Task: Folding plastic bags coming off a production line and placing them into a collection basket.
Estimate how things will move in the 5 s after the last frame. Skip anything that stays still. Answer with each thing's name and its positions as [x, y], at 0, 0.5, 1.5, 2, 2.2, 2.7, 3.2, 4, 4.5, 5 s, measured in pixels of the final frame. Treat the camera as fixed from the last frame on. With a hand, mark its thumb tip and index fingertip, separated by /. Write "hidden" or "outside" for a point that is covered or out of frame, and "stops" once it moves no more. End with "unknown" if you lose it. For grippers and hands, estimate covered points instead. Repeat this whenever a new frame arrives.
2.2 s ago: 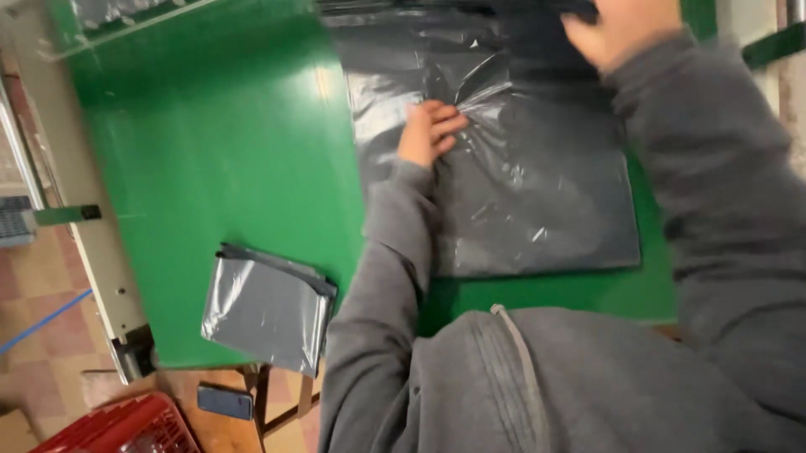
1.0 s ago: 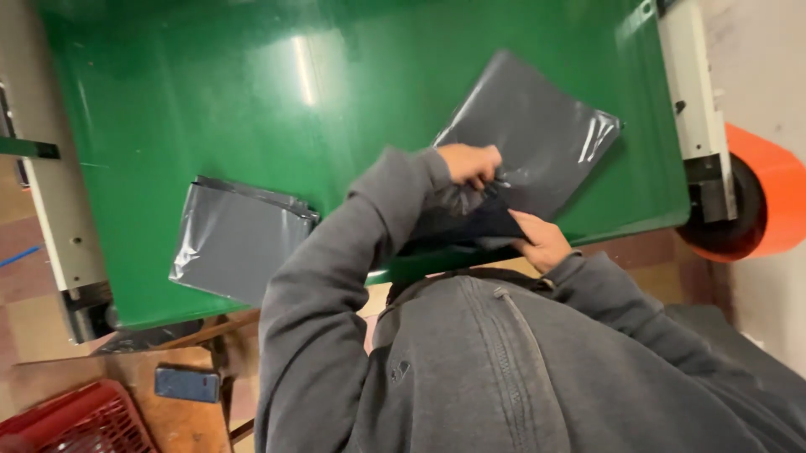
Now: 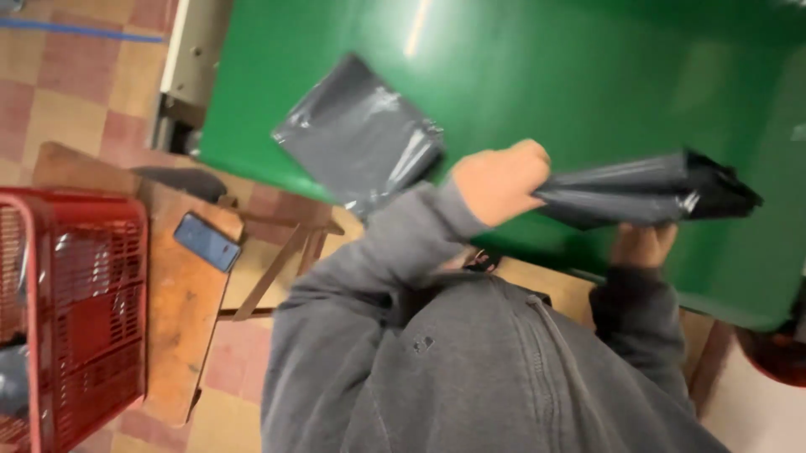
black plastic bag: [358, 135] [358, 135] [247, 193] [263, 370] [270, 357] hidden hidden hidden hidden hidden
black plastic bag: [649, 191] [452, 145] [303, 236] [187, 325] [191, 333] [181, 336] hidden hidden hidden hidden
black plastic bag: hidden hidden hidden hidden hidden hidden hidden outside outside [702, 99]
left hand: [541, 197]/[536, 170] [399, 100]/[375, 81] [228, 240]/[186, 219] [139, 325]/[114, 319] [189, 315]/[160, 319] [196, 338]/[155, 355] [192, 154]/[176, 154] [483, 77]/[481, 85] [432, 74]/[446, 76] [401, 109]/[410, 113]
right hand: [635, 213]/[652, 196] [477, 177]/[486, 168] [347, 233]/[335, 214] [234, 316]/[225, 310] [240, 332]/[234, 329] [220, 326]/[190, 307] [486, 129]/[483, 121] [633, 129]/[629, 125] [659, 132]/[643, 127] [743, 147]/[747, 129]

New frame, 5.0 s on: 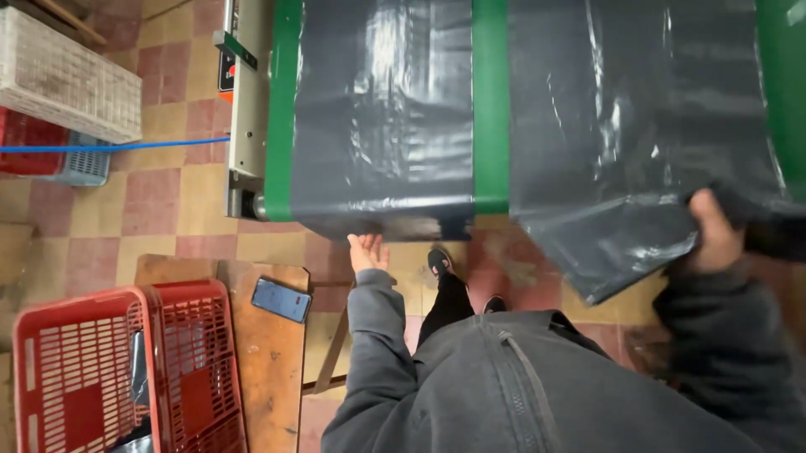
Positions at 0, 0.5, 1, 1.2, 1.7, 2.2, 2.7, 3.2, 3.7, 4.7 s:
black plastic bag: [384, 120] [413, 123] [396, 125] [385, 137] [364, 102] [408, 74] [407, 58] [396, 45] [404, 85] [418, 148]
black plastic bag: [642, 138] [630, 113] [638, 40] stops
left hand: [347, 236]/[360, 234] [342, 258]/[326, 241] [360, 262]/[354, 261] [337, 280]/[336, 278] [204, 191]/[248, 186] [319, 73]/[317, 59] [324, 54]/[310, 33] [393, 51]/[389, 33] [307, 85]/[307, 79] [352, 149]/[352, 164]
right hand: [695, 193]/[690, 169] [628, 34]/[606, 32] [480, 248]/[489, 230] [483, 250]/[491, 243] [526, 118]/[515, 123] [473, 5]/outside outside outside [491, 97]/[482, 89] [460, 168]/[451, 169]

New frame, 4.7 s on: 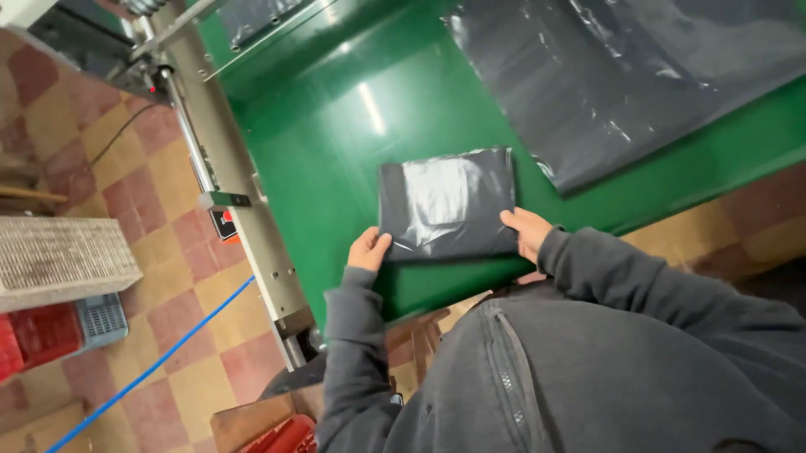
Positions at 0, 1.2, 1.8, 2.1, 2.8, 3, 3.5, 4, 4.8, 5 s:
black plastic bag: [447, 205] [391, 219] stops
black plastic bag: [623, 76] [578, 39] [572, 29] [572, 33] [587, 30] [590, 20] [600, 27] [618, 25] [685, 74] [716, 61]
left hand: [379, 228]/[384, 240] [528, 173]/[512, 177] [506, 0]/outside outside outside outside [438, 41]/[449, 33] [586, 137]/[577, 111] [624, 56]/[585, 56] [658, 49]/[654, 41]
right hand: [502, 214]/[491, 215] [730, 59]/[751, 50] outside outside outside outside outside [683, 76]/[655, 34] [754, 99]/[724, 106] [761, 106]/[762, 112]

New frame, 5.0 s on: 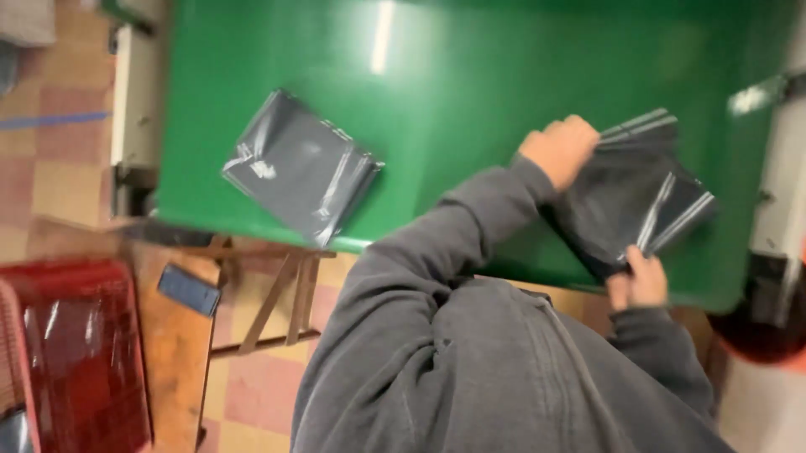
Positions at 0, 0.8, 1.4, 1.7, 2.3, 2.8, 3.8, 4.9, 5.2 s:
black plastic bag: [302, 167] [302, 167] [302, 167] [358, 216] [266, 369] hidden hidden hidden hidden
black plastic bag: [630, 195] [401, 175] [425, 175] [432, 220] [211, 323] [209, 377] hidden hidden hidden
black plastic bag: hidden hidden hidden hidden hidden hidden outside outside [470, 2]
black plastic bag: hidden hidden hidden hidden hidden hidden [669, 50] [685, 29] [685, 29]
left hand: [586, 152]/[588, 143] [346, 133]/[329, 123] [401, 132]/[369, 107] [394, 205]/[381, 185] [112, 368]/[86, 363] [201, 369]/[155, 386] [375, 136]/[388, 134] [378, 63]/[352, 61] [368, 95]/[359, 107]
right hand: [633, 251]/[632, 255] [434, 186]/[448, 165] [406, 266]/[392, 229] [482, 207]/[482, 187] [244, 300]/[239, 290] [235, 364]/[223, 362] [649, 167]/[656, 155] [549, 73]/[549, 84] [552, 104]/[558, 112]

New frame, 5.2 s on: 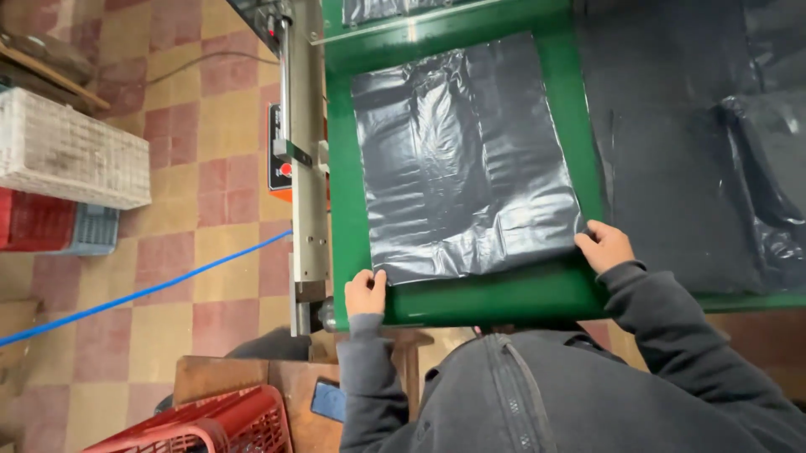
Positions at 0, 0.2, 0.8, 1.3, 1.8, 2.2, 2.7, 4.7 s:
black plastic bag: [463, 164] [456, 168] [444, 171] [450, 189] [458, 205] [475, 246] [472, 252] [449, 201]
black plastic bag: [699, 151] [699, 151] [699, 151] [699, 151] [699, 151] [699, 151] [699, 151] [648, 98]
left hand: [383, 271]/[377, 282] [384, 291]/[372, 297] [484, 197]/[470, 170] [327, 165]/[378, 161] [401, 284]/[388, 250] [444, 325]/[444, 315] [408, 253]/[401, 248] [685, 103]/[677, 66]
right hand: [578, 235]/[588, 242] [577, 252]/[593, 254] [489, 86]/[494, 48] [542, 198]/[523, 188] [544, 258]/[530, 242] [468, 328]/[451, 305] [529, 275]/[513, 271] [678, 17]/outside

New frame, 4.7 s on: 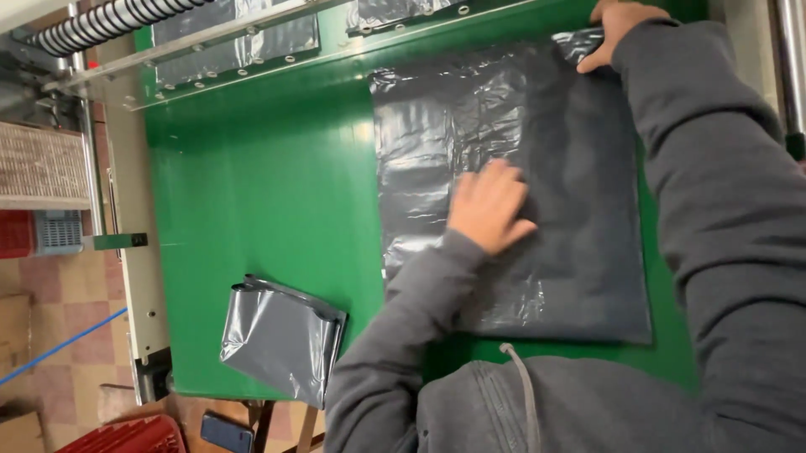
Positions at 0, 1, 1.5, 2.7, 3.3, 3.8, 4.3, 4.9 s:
black plastic bag: [283, 337] [283, 337] [283, 337] [283, 337] [283, 337] [317, 354] [173, 451] outside
black plastic bag: [516, 189] [517, 223] [569, 290] [391, 311] [382, 306] [401, 338] [257, 437] outside
left hand: [529, 227]/[519, 185] [432, 291]/[416, 265] [526, 382]/[529, 367] [276, 368]/[260, 356] [343, 320]/[289, 302] [335, 359]/[326, 343] outside outside
right hand: [580, 58]/[591, 8] [619, 302]/[603, 283] [539, 399]/[512, 381] [435, 355]/[439, 336] [362, 402]/[349, 363] [378, 378]/[356, 335] [291, 424]/[285, 407] outside

